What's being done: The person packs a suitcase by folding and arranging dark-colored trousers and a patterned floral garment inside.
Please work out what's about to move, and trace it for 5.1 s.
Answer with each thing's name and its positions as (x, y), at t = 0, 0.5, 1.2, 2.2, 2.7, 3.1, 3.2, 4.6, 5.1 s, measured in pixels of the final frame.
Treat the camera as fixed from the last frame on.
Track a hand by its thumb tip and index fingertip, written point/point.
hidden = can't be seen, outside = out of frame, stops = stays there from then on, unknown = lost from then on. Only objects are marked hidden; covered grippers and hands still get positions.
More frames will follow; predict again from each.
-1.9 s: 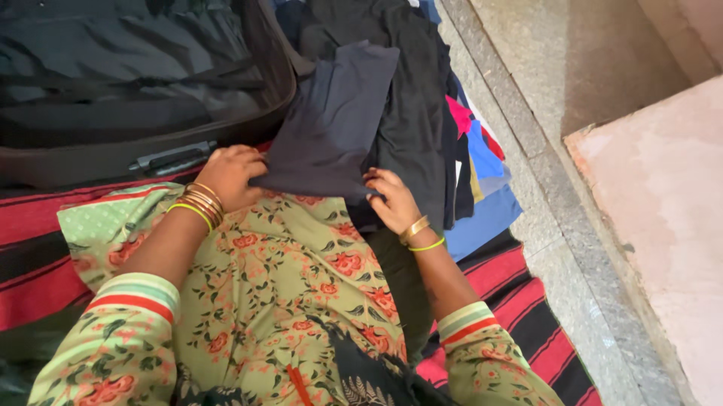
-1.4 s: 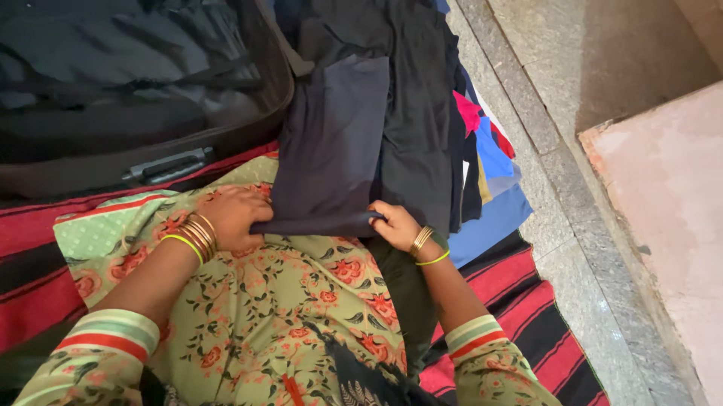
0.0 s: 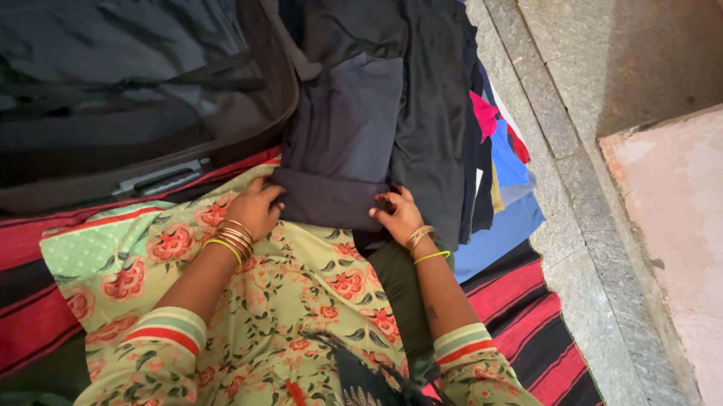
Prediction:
dark navy trousers: (342, 147) (338, 146) (337, 157) (330, 187) (332, 186) (329, 186) (329, 186) (332, 187) (342, 180)
left hand: (282, 209)/(282, 192) (276, 209)/(279, 187) (279, 222)/(282, 203) (272, 178)/(269, 156) (296, 176)/(281, 147) (280, 169)/(253, 150) (281, 167)/(252, 148) (294, 166)/(288, 168) (323, 195)/(321, 183)
right hand: (373, 214)/(378, 199) (368, 230)/(371, 194) (388, 220)/(387, 208) (359, 256)/(365, 242) (358, 247)/(364, 239) stops

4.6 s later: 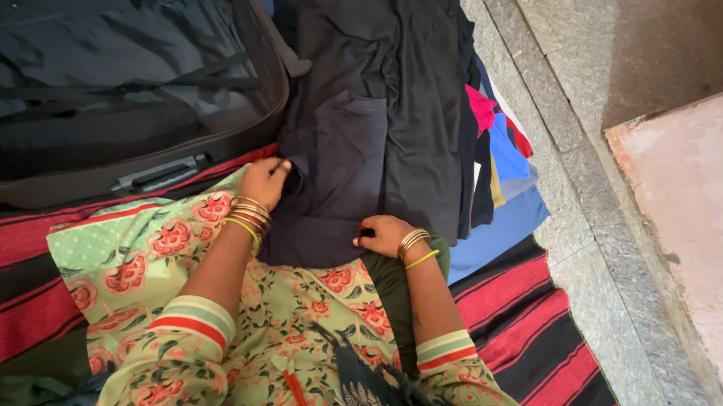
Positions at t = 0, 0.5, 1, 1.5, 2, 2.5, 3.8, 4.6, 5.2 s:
left hand: (289, 164)/(284, 167) (320, 193)/(318, 181) (324, 190)/(324, 173) (297, 173)/(299, 160) (302, 174)/(300, 160) (313, 188)/(314, 178) (296, 221)/(292, 203) (287, 237)/(293, 226) (276, 234)/(286, 216)
right hand: (356, 243)/(362, 235) (356, 242)/(361, 233) (356, 241)/(362, 233) (323, 230)/(322, 220) (303, 243)/(299, 229) (302, 252)/(299, 233) (366, 221)/(374, 201) (346, 253)/(344, 230) (361, 235)/(358, 218)

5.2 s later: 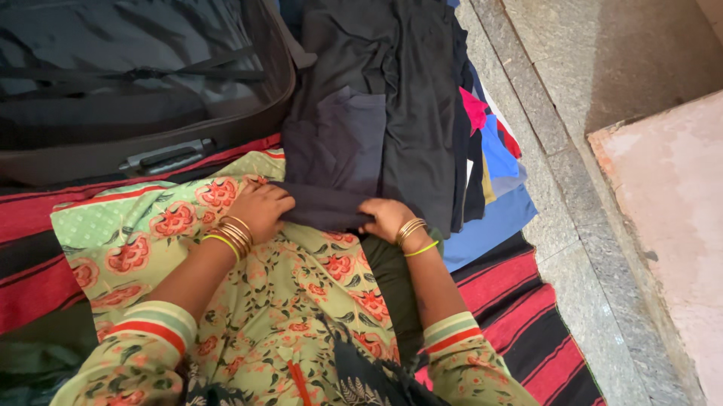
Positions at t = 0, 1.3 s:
left hand: (279, 225)/(289, 207) (290, 166)/(277, 138)
right hand: (363, 227)/(360, 211) (378, 174)/(391, 157)

